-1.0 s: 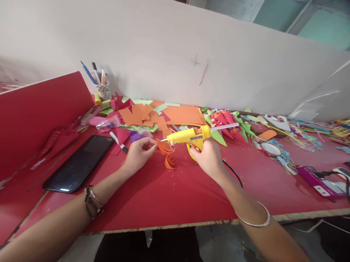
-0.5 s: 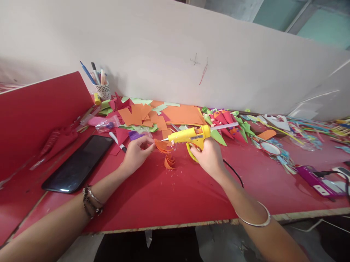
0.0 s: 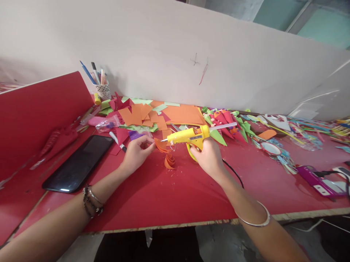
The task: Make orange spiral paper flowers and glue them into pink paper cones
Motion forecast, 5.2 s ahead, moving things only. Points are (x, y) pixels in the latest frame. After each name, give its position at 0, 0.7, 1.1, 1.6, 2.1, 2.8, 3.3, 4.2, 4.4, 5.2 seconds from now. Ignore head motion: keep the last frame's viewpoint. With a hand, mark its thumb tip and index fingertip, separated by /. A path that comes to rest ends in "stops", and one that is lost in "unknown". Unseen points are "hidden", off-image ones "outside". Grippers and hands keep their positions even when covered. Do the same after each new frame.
yellow hot glue gun: (189, 135) (190, 135) (191, 134) (243, 145) (246, 154) stops
orange paper spiral: (162, 146) (162, 143) (161, 142) (161, 146) (155, 147) (153, 148) (159, 156) (162, 166) stops
left hand: (156, 144)/(155, 146) (156, 142)/(154, 145) (155, 142)/(152, 145) (155, 143)/(153, 145) (149, 142)/(148, 144) (147, 143)/(148, 145) (156, 150)/(156, 153) (161, 156)/(163, 158) stops
right hand: (194, 146)/(193, 142) (194, 144)/(194, 139) (196, 144)/(197, 140) (236, 153)/(242, 153) (241, 166)/(251, 161) (220, 167)/(215, 168) (175, 159)/(172, 159) (174, 161)/(171, 163) stops

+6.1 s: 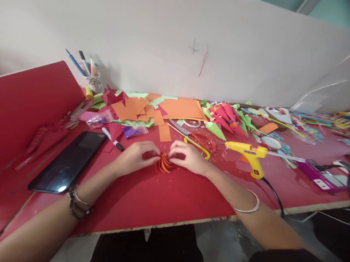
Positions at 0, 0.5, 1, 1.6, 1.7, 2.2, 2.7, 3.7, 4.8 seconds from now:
orange paper spiral: (161, 162) (161, 162) (160, 162) (160, 162) (160, 162) (161, 162) (164, 154) (161, 159) (163, 160)
left hand: (160, 158)/(160, 158) (158, 157)/(159, 157) (158, 156)/(158, 159) (158, 157)/(157, 160) (158, 157)/(157, 160) (160, 157)/(162, 158) (158, 155)/(161, 156) (156, 153)/(159, 146) (161, 160)/(159, 155)
right hand: (171, 159)/(169, 160) (171, 158)/(170, 160) (171, 160)/(170, 161) (171, 159)/(172, 161) (171, 159)/(172, 161) (170, 160)/(170, 160) (172, 158)/(169, 159) (171, 158)/(170, 159) (173, 158)/(173, 153)

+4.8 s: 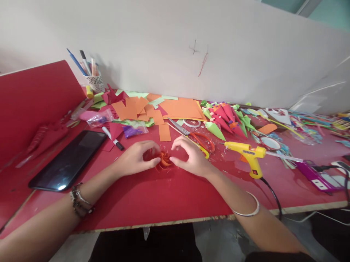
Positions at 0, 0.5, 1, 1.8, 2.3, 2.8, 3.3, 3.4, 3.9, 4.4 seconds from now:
left hand: (161, 159)/(158, 154) (158, 156)/(159, 156) (157, 157)/(156, 160) (159, 159)/(157, 162) (159, 161)/(159, 163) (158, 158)/(160, 158) (153, 145)/(153, 147) (153, 144)/(152, 146) (150, 141)/(151, 155) (153, 142)/(156, 142)
right hand: (173, 157)/(172, 152) (169, 159)/(168, 160) (168, 159)/(167, 160) (168, 160)/(170, 164) (169, 160)/(172, 164) (168, 160)/(170, 163) (170, 157)/(169, 160) (171, 156)/(171, 159) (166, 171)/(165, 149) (166, 166)/(161, 157)

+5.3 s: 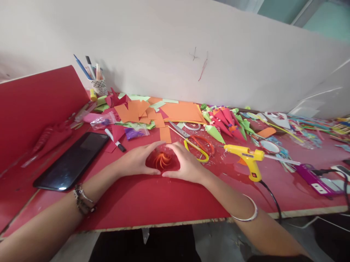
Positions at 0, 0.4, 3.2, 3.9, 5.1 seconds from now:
yellow hot glue gun: (246, 154) (246, 154) (246, 154) (243, 152) (179, 142)
pink paper cone: (118, 132) (118, 132) (140, 135) (134, 131) (146, 147)
left hand: (161, 172)/(165, 143) (162, 171)/(166, 146) (138, 143)/(141, 136) (142, 140)/(145, 137) (147, 148)/(147, 142)
right hand: (163, 175)/(164, 147) (164, 171)/(161, 154) (197, 160)/(193, 159) (246, 168)/(250, 165) (177, 153)/(184, 146)

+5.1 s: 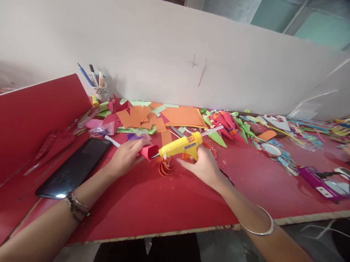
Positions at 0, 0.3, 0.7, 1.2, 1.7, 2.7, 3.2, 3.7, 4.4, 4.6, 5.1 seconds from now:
pink paper cone: (149, 152) (149, 154) (147, 155) (148, 156) (148, 156) (148, 156) (149, 157) (150, 158) (151, 158) (150, 159) (149, 160)
left hand: (149, 154)/(149, 147) (149, 153)/(151, 148) (148, 155)/(149, 149) (147, 154)/(149, 151) (146, 157)/(148, 151) (145, 164)/(146, 161) (144, 165)/(147, 161) (145, 166)/(151, 161) (148, 166)/(151, 163) (150, 165)/(151, 163) (152, 161)/(153, 156)
right hand: (179, 158)/(186, 151) (181, 158)/(187, 155) (186, 159)/(189, 158) (190, 157)/(190, 156) (192, 155)/(190, 146) (189, 153)/(191, 144) (191, 155)/(190, 145) (194, 154)/(191, 147) (192, 154)/(190, 146) (184, 157)/(189, 146) (182, 158)/(188, 148)

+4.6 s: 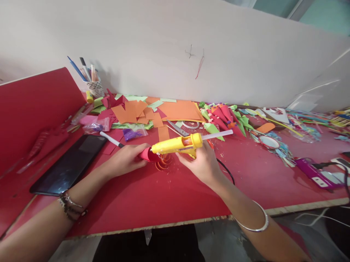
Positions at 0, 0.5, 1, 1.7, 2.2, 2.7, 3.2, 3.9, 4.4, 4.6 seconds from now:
yellow hot glue gun: (178, 144) (179, 145) (180, 145) (177, 146) (175, 146) (178, 145) (181, 144) (186, 141) (179, 144) (180, 143)
pink paper cone: (146, 154) (145, 155) (145, 149) (141, 151) (140, 151) (142, 150) (144, 152) stops
left hand: (146, 160)/(148, 158) (149, 157)/(149, 152) (149, 156)/(148, 145) (145, 149)/(143, 144) (146, 150)/(140, 144) (144, 148)/(140, 144) (140, 150)/(142, 145) (142, 153)/(141, 149) stops
right hand: (180, 151)/(185, 140) (178, 152)/(184, 143) (179, 153)/(185, 145) (177, 158)/(182, 149) (183, 156)/(181, 151) (191, 153)/(185, 144) (193, 150)/(188, 139) (186, 149)/(192, 134) (189, 151)/(188, 138) (191, 150)/(190, 139)

